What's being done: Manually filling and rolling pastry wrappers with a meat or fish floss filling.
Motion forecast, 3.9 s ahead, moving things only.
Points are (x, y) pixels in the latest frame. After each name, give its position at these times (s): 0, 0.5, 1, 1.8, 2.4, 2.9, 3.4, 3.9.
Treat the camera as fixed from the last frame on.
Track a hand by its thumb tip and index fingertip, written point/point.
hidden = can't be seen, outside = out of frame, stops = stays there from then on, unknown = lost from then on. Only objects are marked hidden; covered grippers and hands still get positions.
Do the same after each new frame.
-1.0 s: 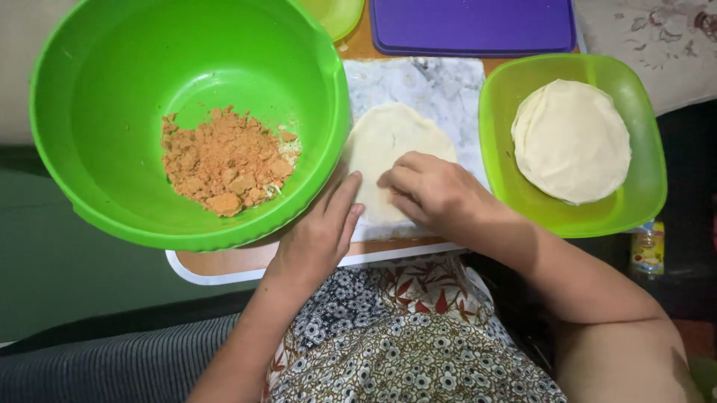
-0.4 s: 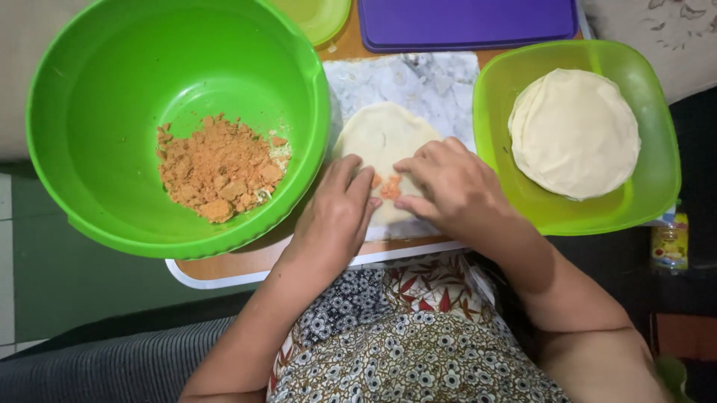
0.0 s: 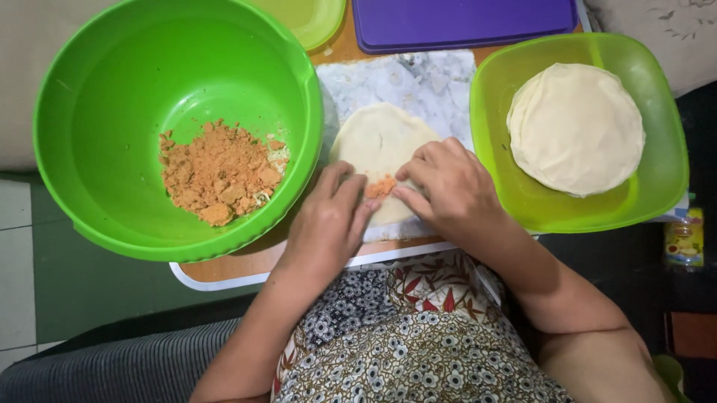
round pastry wrapper: (384, 157) (384, 157) (384, 157) (384, 157) (381, 159) (372, 158) (369, 151) (366, 145)
left hand: (374, 203)/(363, 179) (376, 201)/(370, 186) (369, 201)/(364, 190) (374, 201)/(369, 196) (366, 232)/(363, 217) (370, 214)/(363, 208) (360, 174)/(359, 166) (373, 200)/(379, 170)
right hand: (396, 193)/(403, 177) (389, 197)/(388, 177) (395, 189)/(397, 178) (399, 193)/(404, 188) (405, 220)/(403, 215) (381, 224)/(383, 194) (388, 181)/(385, 177) (393, 179)/(383, 167)

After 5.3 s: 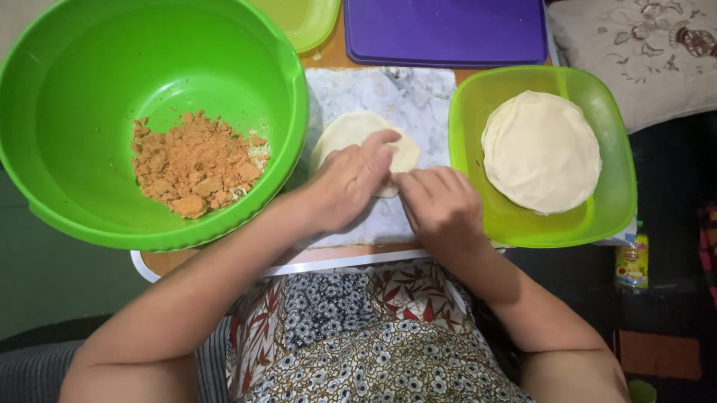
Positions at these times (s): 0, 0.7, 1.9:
left hand: (386, 148)/(398, 138) (389, 152)/(383, 127) (381, 223)/(387, 185)
right hand: (402, 189)/(399, 177) (388, 208)/(383, 192) (388, 131)/(392, 126)

